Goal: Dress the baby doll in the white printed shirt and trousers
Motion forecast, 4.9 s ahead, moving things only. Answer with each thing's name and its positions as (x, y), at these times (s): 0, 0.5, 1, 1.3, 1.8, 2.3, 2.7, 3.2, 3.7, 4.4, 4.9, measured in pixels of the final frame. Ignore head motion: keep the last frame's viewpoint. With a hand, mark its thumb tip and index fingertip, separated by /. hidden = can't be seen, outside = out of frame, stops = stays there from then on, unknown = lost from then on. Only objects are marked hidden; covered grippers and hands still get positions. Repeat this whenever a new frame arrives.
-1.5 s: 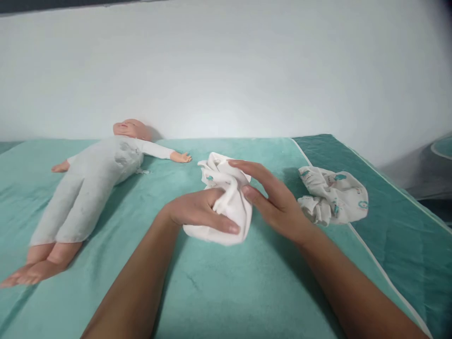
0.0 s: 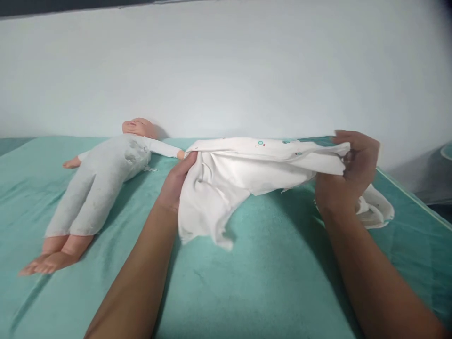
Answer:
white printed baby shirt: (244, 174) (237, 184) (242, 189) (241, 189) (239, 181) (240, 175) (241, 178) (237, 190) (234, 187) (235, 185) (234, 182)
left hand: (200, 151)/(208, 152) (188, 157)/(186, 161) (214, 168)/(218, 165) (221, 184)/(219, 177) (214, 178)/(222, 168) (241, 209)/(240, 201) (219, 201)/(225, 205) (218, 180)/(221, 171) (219, 173)/(218, 158) (219, 167)/(220, 162) (218, 165)/(216, 149)
right hand: (321, 158)/(328, 140) (288, 174)/(289, 170) (274, 172)/(272, 158) (254, 184)/(255, 173) (270, 172)/(258, 162) (256, 205)/(246, 202) (278, 195)/(263, 197) (252, 183)/(247, 180) (248, 170)/(253, 158) (249, 166)/(252, 160) (246, 165)/(251, 154)

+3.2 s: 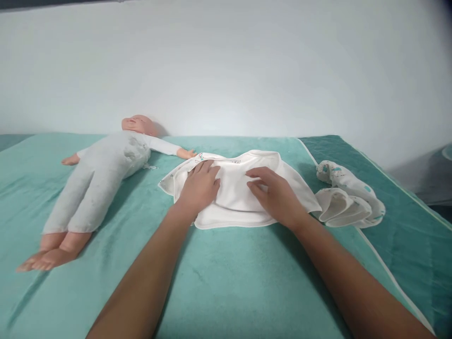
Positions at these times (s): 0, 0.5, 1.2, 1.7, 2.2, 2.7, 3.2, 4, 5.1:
white printed baby shirt: (237, 188) (234, 186) (235, 184) (234, 180) (233, 183) (233, 187) (231, 184) (222, 185) (227, 187)
left hand: (217, 179)/(221, 169) (218, 171)/(218, 156) (219, 165)/(220, 160) (218, 163)/(216, 147) (218, 164)/(217, 159) (227, 171)/(228, 164) (223, 169)/(223, 162) (177, 181)/(176, 173) (187, 181)/(179, 183)
right hand: (252, 182)/(247, 178) (248, 169)/(253, 157) (249, 164)/(252, 159) (247, 164)/(251, 152) (246, 165)/(248, 161) (231, 174)/(233, 162) (235, 171)/(239, 160) (232, 182)/(239, 166) (212, 167)/(210, 155)

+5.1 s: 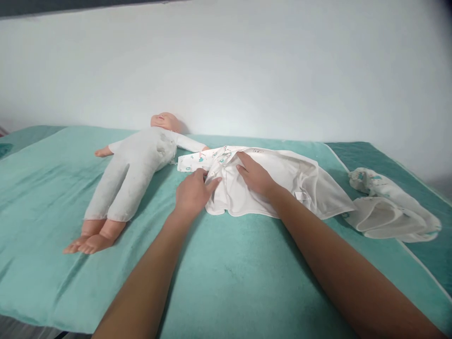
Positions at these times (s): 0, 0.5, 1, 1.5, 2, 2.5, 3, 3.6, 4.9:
left hand: (215, 178)/(206, 179) (236, 182)/(237, 179) (243, 206)/(246, 196) (218, 192)/(227, 188) (235, 203)/(244, 201) (226, 190)/(235, 188) (207, 176)/(206, 171) (212, 185)/(224, 173) (245, 161)/(247, 157)
right hand: (239, 166)/(236, 153) (234, 158)/(238, 149) (246, 155)/(249, 149) (236, 163)/(237, 164) (235, 155)/(226, 162) (239, 151)/(232, 156) (245, 148)/(245, 147) (228, 171)/(223, 157) (249, 160)/(252, 151)

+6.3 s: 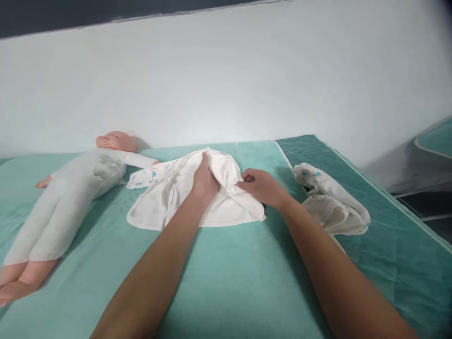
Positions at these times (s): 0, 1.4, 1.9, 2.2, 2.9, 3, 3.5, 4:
white printed baby shirt: (212, 193) (215, 195) (205, 188) (204, 188) (204, 191) (203, 190) (206, 190) (219, 193)
left hand: (212, 153)/(220, 156) (218, 161)/(217, 162) (237, 173)/(233, 163) (241, 177)/(238, 185) (263, 190)/(268, 190) (243, 174)/(245, 170) (239, 163)/(235, 154) (238, 161)/(237, 155)
right hand: (238, 185)/(245, 187) (279, 161)/(280, 158) (276, 167)/(284, 157) (289, 166)/(292, 159) (251, 169)/(254, 163) (251, 167)/(255, 162) (253, 166)/(259, 174) (260, 172)/(261, 166)

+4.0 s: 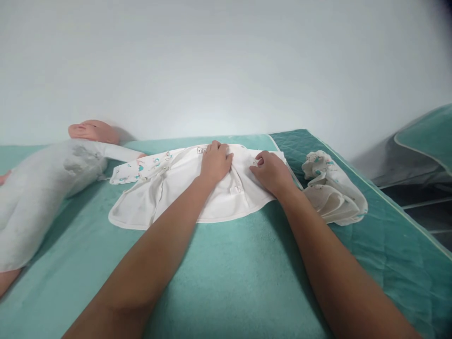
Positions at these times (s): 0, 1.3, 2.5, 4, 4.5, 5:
white printed baby shirt: (212, 188) (202, 190) stops
baby doll: (41, 181) (41, 181) (41, 181) outside (198, 163) (202, 171)
left hand: (232, 154)/(230, 149) (205, 150)/(206, 143) (165, 183)/(164, 168) outside (176, 175)/(174, 153) unknown
right hand: (254, 165)/(255, 159) (226, 182)/(231, 164) (225, 180)/(232, 164) unknown

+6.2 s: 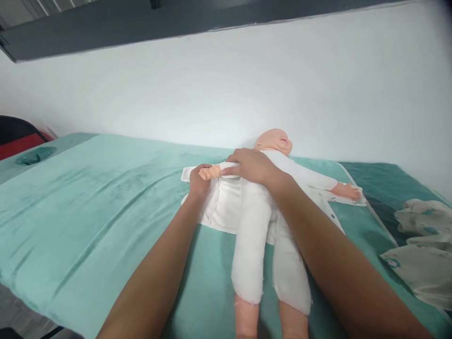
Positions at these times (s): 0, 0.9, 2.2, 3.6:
white printed baby shirt: hidden (227, 203) (223, 200) (235, 158)
baby doll: (272, 193) (272, 196) (264, 182) (254, 189)
right hand: (221, 171)/(229, 170) (228, 168)/(231, 167) (296, 165)/(301, 161) (275, 178)/(274, 178)

